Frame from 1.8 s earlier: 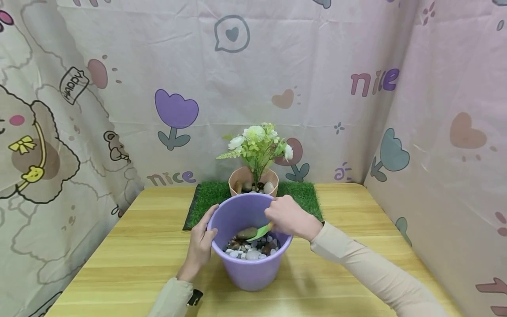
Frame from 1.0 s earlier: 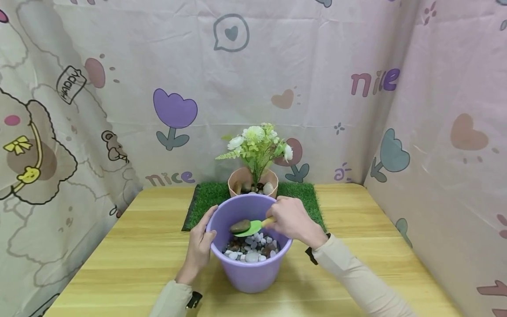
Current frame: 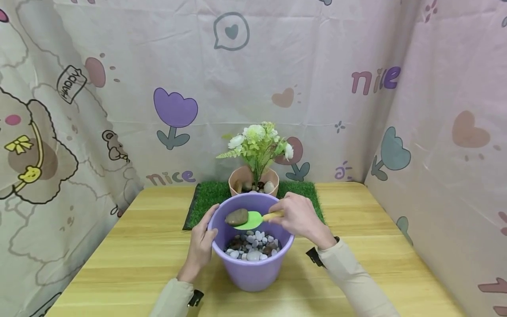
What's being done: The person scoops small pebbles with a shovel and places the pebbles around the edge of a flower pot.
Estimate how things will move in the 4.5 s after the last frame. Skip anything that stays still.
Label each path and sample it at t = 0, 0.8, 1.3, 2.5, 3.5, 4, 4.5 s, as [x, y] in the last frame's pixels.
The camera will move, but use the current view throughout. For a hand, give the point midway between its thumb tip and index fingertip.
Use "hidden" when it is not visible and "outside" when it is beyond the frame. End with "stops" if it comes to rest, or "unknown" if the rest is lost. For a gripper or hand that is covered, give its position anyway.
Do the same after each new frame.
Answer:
green shovel with orange handle: [253, 220] [254, 215] [255, 212] [262, 205] [267, 185] [266, 186] [270, 181]
large oval brown stone: [237, 217] [237, 211] [239, 207] [246, 200] [257, 178] [262, 182] [268, 186]
right hand: [263, 220] [265, 217] [268, 215] [275, 209] [273, 192] [273, 192] [278, 188]

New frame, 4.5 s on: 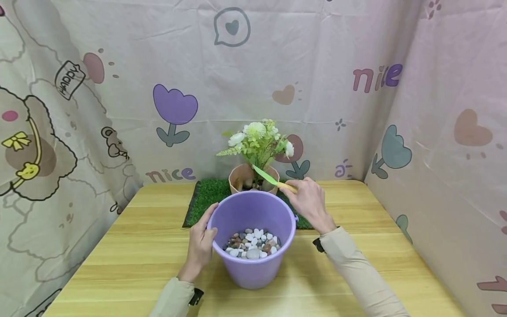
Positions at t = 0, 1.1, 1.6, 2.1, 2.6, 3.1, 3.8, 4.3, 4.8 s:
green shovel with orange handle: [270, 180] [256, 213] [254, 245] [252, 236] [254, 241] [255, 233] [253, 225] [251, 217] [248, 219]
small round brown pebble: hidden hidden hidden hidden hidden [246, 233] [238, 225] [231, 216] [228, 217]
right hand: [278, 187] [271, 215] [266, 239] [260, 234] [262, 235] [265, 231] [260, 224] [263, 216] [262, 217]

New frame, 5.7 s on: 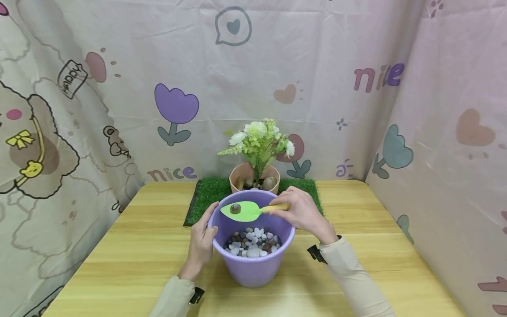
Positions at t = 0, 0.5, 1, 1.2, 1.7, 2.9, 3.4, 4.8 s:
green shovel with orange handle: [248, 211] [252, 208] [258, 191] [260, 184] [261, 178] [258, 180] [264, 180] [324, 198]
small round brown pebble: [235, 208] [246, 207] [252, 190] [254, 183] [254, 175] hidden hidden hidden
right hand: [265, 212] [268, 209] [270, 193] [269, 187] [267, 180] [264, 184] [276, 192] [327, 216]

